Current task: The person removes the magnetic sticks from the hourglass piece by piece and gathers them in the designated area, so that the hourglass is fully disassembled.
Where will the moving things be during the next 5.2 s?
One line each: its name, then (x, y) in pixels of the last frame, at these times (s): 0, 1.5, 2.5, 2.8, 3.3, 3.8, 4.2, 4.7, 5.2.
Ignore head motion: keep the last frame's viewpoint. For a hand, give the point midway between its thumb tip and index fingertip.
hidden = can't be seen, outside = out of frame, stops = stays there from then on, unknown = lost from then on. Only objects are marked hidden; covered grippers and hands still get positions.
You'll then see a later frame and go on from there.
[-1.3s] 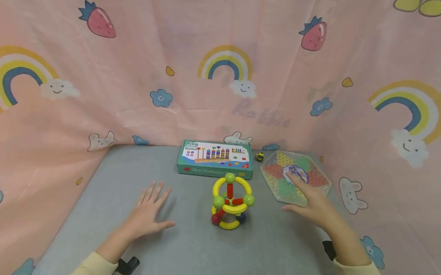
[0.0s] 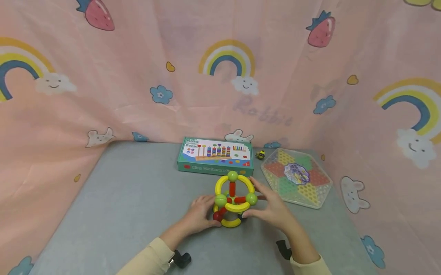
yellow curved magnetic stick: (219, 183) hidden (220, 182) (219, 182) (214, 176) (194, 175) (179, 181) (167, 200) (159, 208)
left hand: (227, 210) (234, 179) (228, 180) (229, 182) (225, 177) (205, 176) (189, 183) (176, 201) (169, 209)

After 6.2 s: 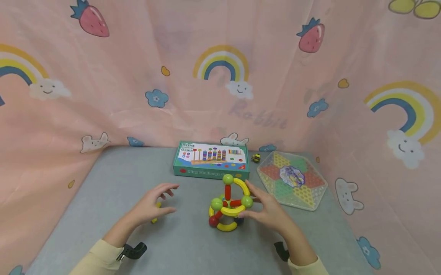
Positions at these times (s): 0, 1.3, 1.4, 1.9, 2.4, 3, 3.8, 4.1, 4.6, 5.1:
green magnetic ball: (217, 204) (217, 205) (217, 205) (217, 203) (214, 198) (192, 182) (168, 181) (165, 183) (164, 188) (164, 189)
left hand: (185, 197) (230, 208) (230, 208) (230, 205) (229, 199) (203, 182) (178, 181) (174, 182) (173, 187) (180, 184)
right hand: (247, 195) (242, 202) (242, 204) (244, 210) stops

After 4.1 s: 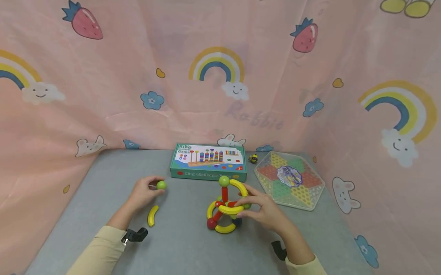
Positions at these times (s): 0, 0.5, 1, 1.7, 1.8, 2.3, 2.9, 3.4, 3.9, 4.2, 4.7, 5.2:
yellow curved magnetic stick: (231, 210) (231, 210) (231, 210) (231, 210) (231, 210) (231, 210) (231, 210) (231, 210) (223, 209) (222, 209) (218, 206) (202, 200)
left hand: (171, 184) (170, 189) (177, 186) (223, 215) (223, 216) (221, 212) (223, 206) (216, 190) (227, 201) (228, 200) (226, 199) (213, 193)
right hand: (242, 209) (242, 210) (241, 209) (243, 197) (245, 197) (250, 194) (246, 196) stops

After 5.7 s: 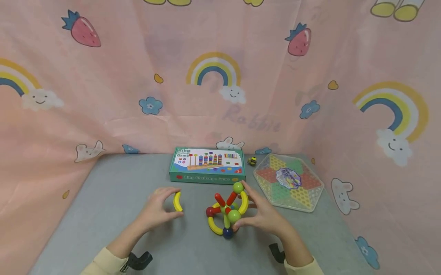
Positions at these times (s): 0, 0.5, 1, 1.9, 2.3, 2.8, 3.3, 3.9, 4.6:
yellow curved magnetic stick: (177, 202) (159, 214) (156, 220) stops
green magnetic ball: (234, 216) (234, 216) (234, 216) (234, 216) (234, 216) (234, 216) (234, 216) (234, 216) (223, 209)
left hand: (190, 200) (171, 212) (168, 219) (204, 212) (220, 218) (220, 214) (221, 208) (218, 196) (233, 214)

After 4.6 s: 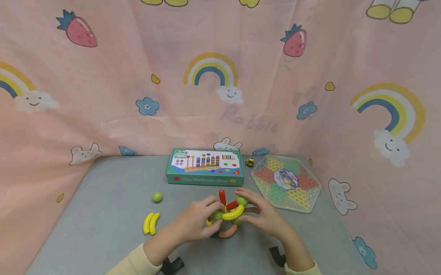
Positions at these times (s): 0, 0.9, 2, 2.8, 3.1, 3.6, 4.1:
green magnetic ball: (217, 215) (216, 213) (212, 205) (180, 189) (171, 191) (168, 194) (167, 196)
left hand: (230, 216) (230, 214) (227, 204) (190, 188) (181, 190) (178, 194) (177, 193)

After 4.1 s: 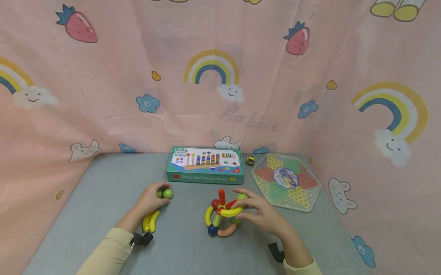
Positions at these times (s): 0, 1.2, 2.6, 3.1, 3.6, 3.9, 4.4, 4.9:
yellow curved magnetic stick: (232, 212) (246, 236) (230, 225) (228, 223) (226, 221) (219, 217) (197, 210) (179, 207)
left hand: (177, 191) (220, 217) (217, 223) (238, 227) (235, 220) (228, 215) (212, 208) (192, 206)
right hand: (240, 212) (243, 243) (241, 205) (242, 206) (241, 206) stops

